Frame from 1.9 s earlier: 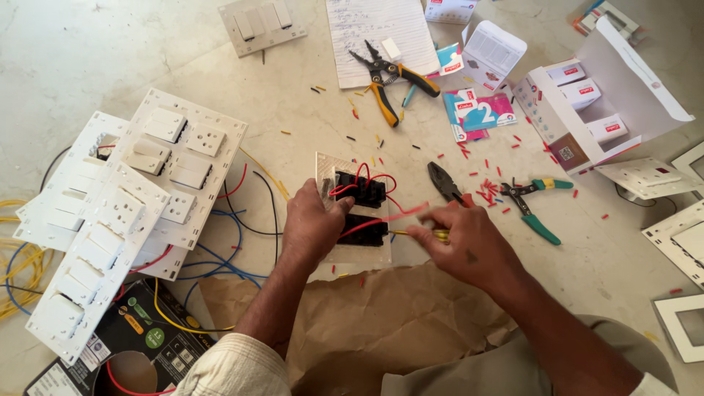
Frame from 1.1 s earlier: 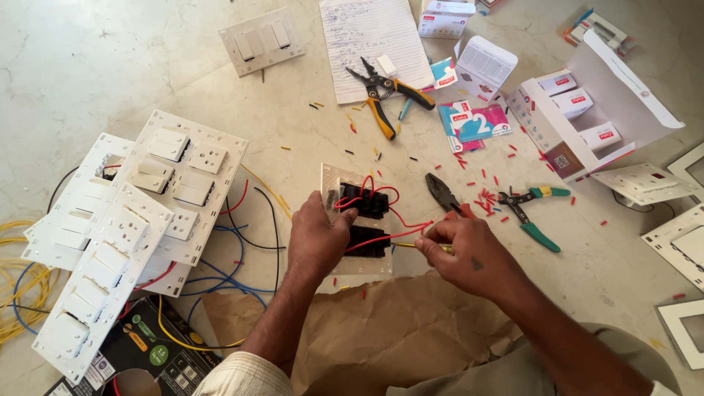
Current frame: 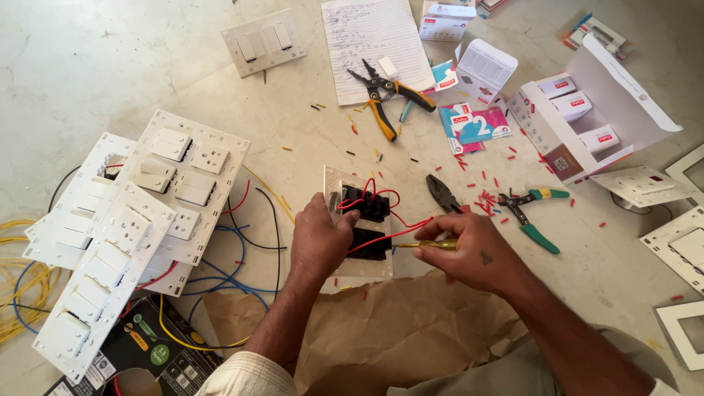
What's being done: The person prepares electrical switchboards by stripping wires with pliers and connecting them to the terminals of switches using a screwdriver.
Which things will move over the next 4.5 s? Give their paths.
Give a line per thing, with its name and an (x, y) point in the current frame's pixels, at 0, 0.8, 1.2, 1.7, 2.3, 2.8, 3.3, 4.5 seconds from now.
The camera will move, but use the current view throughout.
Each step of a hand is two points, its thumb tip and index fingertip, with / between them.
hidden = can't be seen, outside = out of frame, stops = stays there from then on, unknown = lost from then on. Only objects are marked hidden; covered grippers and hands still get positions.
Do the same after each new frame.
white switchboard with black modules: (361, 223) (355, 217) (364, 218) (367, 201) (365, 210) (363, 216) (360, 222) (382, 208)
yellow screwdriver: (431, 244) (437, 245) (451, 218) (468, 211) (456, 224) (445, 235) (438, 244) hidden
long red wire: (385, 236) (383, 230) (392, 231) (392, 234) (391, 277) (374, 281) (380, 285) (378, 272)
left hand: (356, 212)/(330, 213) (347, 206)/(332, 205) (351, 206)/(332, 209) (333, 192)/(343, 183) (329, 193)/(341, 193) (326, 197)/(338, 198) (326, 199)/(339, 198) (374, 219)/(380, 207)
right hand: (423, 247)/(423, 242) (431, 256)/(428, 240) (420, 207)/(422, 209) (450, 192)/(436, 191) (424, 224)/(424, 216) (420, 236)/(412, 227) (416, 249)/(407, 241) (390, 246)/(392, 246)

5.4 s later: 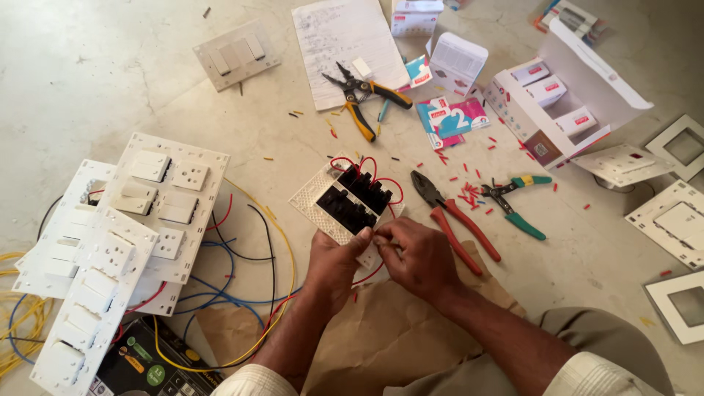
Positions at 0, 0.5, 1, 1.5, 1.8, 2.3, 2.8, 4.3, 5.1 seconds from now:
white switchboard with black modules: (348, 206) (346, 195) (328, 181) (333, 179) (338, 180) (342, 179) stops
yellow screwdriver: hidden hidden (407, 220) (408, 217) (403, 223) (406, 221) (403, 226) (385, 228) (401, 227)
long red wire: (370, 275) (371, 269) (270, 289) (267, 285) (266, 283) stops
left hand: (368, 233)/(361, 219) (373, 232)/(369, 215) (350, 220)/(348, 210) (350, 220)/(348, 208) (352, 220)/(348, 208) (353, 220)/(351, 202) stops
right hand: (380, 240)/(382, 234) (380, 234)/(381, 230) (401, 229)/(387, 208) (392, 230)/(395, 214) (393, 237)/(393, 219) (393, 232)/(397, 217) (391, 230)/(399, 221) (386, 230)/(399, 236) (388, 236)/(400, 224)

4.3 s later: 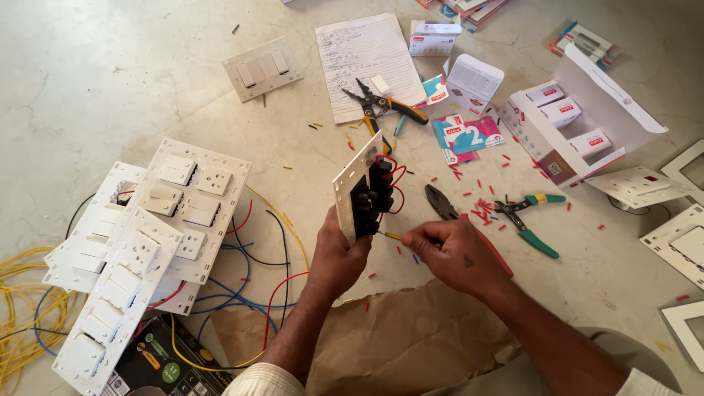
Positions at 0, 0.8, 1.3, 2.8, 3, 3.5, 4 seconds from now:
yellow screwdriver: (400, 239) (417, 238) (400, 237) (398, 245) (413, 243) (390, 245) (389, 246)
left hand: (366, 234)/(369, 210) (366, 234)/(368, 209) (365, 236)/(367, 212) (364, 238)/(365, 212) (363, 239)/(361, 213) (361, 242)/(359, 214) (357, 243)/(356, 217)
right hand: (402, 241)/(414, 247) (403, 247)/(415, 235) (406, 239)/(414, 247) (403, 238)/(401, 253) (401, 249)/(408, 246) (397, 246)/(404, 248) (391, 251)/(402, 250)

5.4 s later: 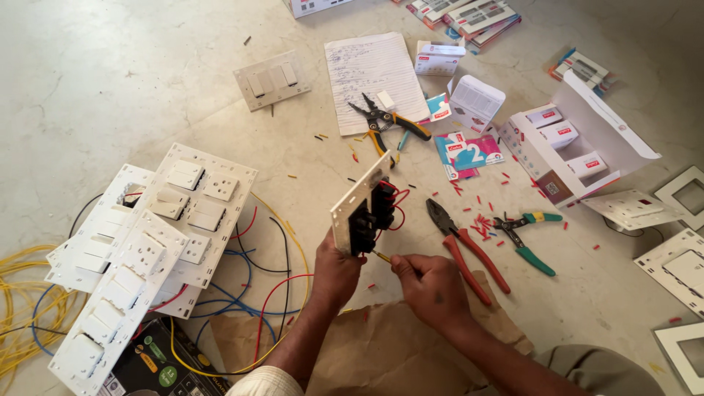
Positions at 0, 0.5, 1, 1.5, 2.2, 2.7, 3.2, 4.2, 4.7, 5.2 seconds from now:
white switchboard with black modules: (363, 206) (356, 203) (369, 206) (353, 219) (404, 253) (397, 267) (387, 246) (372, 246) stops
yellow screwdriver: (387, 260) (385, 257) (388, 259) (417, 238) (443, 231) (423, 232) (456, 291) (445, 302) stops
red-handled pliers: (459, 239) (459, 239) (459, 239) (459, 239) (459, 239) (459, 239) (467, 223) (428, 353) (416, 348) (415, 332)
long red wire: (275, 288) (274, 288) (273, 286) (281, 322) (381, 293) (396, 295) (295, 315) (300, 304) (302, 311) (290, 316)
left hand: (359, 253)/(363, 233) (353, 247)/(359, 234) (357, 253)/(362, 229) (370, 261)/(376, 232) (363, 296)/(367, 299) (383, 282)/(383, 277) (382, 266)/(375, 269) (384, 264)/(376, 264) (390, 271)/(379, 269) (378, 279)/(383, 277)
right hand: (395, 260)/(397, 270) (387, 265)/(399, 262) (395, 257)/(396, 270) (419, 246)/(423, 248) (416, 256)/(442, 221) (400, 261)/(413, 229) (447, 261)/(454, 246) (422, 368)/(412, 352) (408, 357)/(400, 345) (407, 335)/(408, 338)

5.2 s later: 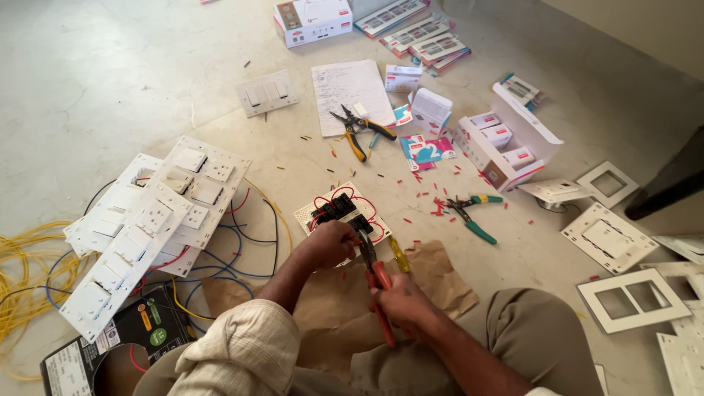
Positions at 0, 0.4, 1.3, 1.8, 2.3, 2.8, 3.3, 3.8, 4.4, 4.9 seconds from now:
white switchboard with black modules: (343, 220) (343, 220) (343, 220) (343, 220) (354, 237) (354, 262) stops
red-handled pliers: (377, 275) (377, 293) (391, 283) (423, 243) (429, 244) (436, 256) (377, 248) (362, 244) (374, 236) (373, 239)
long red wire: (275, 275) (276, 278) (264, 302) (279, 289) (273, 297) (267, 305) (259, 316) (265, 309) (275, 303) (272, 311)
left hand: (351, 246)/(355, 246) (351, 247)/(355, 242) (338, 237)/(355, 230) (330, 238)/(310, 246) (332, 247)/(328, 255) (347, 249)/(345, 221) (346, 252)/(355, 248) (352, 248)/(358, 248) (354, 237)/(354, 238) (375, 247)/(348, 254)
right hand: (373, 291)/(374, 295) (373, 289)/(376, 296) (379, 276)/(377, 284) (416, 257)/(431, 260) (423, 256)/(442, 243) (424, 251)/(417, 246) (392, 276)/(387, 263) (392, 270)/(385, 251) (388, 268)/(396, 260) (391, 273)/(391, 283)

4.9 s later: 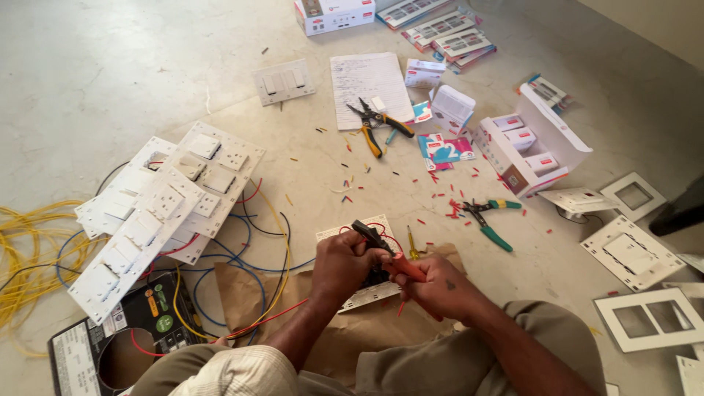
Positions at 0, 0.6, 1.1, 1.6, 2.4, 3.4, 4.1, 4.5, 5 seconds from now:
yellow screwdriver: (412, 244) (412, 244) (405, 242) (337, 251) (316, 236) (355, 233) (358, 230) (354, 223) (350, 230)
red-handled pliers: (394, 256) (439, 241) (412, 227) stops
long red wire: (277, 315) (275, 320) (270, 322) (262, 328) (257, 322) (266, 308) (253, 329) (241, 340) (247, 324)
left hand: (387, 253)/(358, 259) (377, 238)/(372, 239) (370, 258)/(371, 254) (364, 257)/(369, 258) (369, 249)/(369, 253) (365, 247)/(367, 245) (371, 252)/(368, 253) (372, 251)/(371, 252) (367, 243)/(366, 241)
right hand: (402, 280)/(401, 291) (437, 264)/(459, 249) (418, 254)/(426, 241) (386, 260)/(383, 247) (383, 253)/(380, 243) (384, 241)/(390, 256) (381, 248)/(383, 241) (381, 255)/(376, 249) (392, 233)/(392, 237)

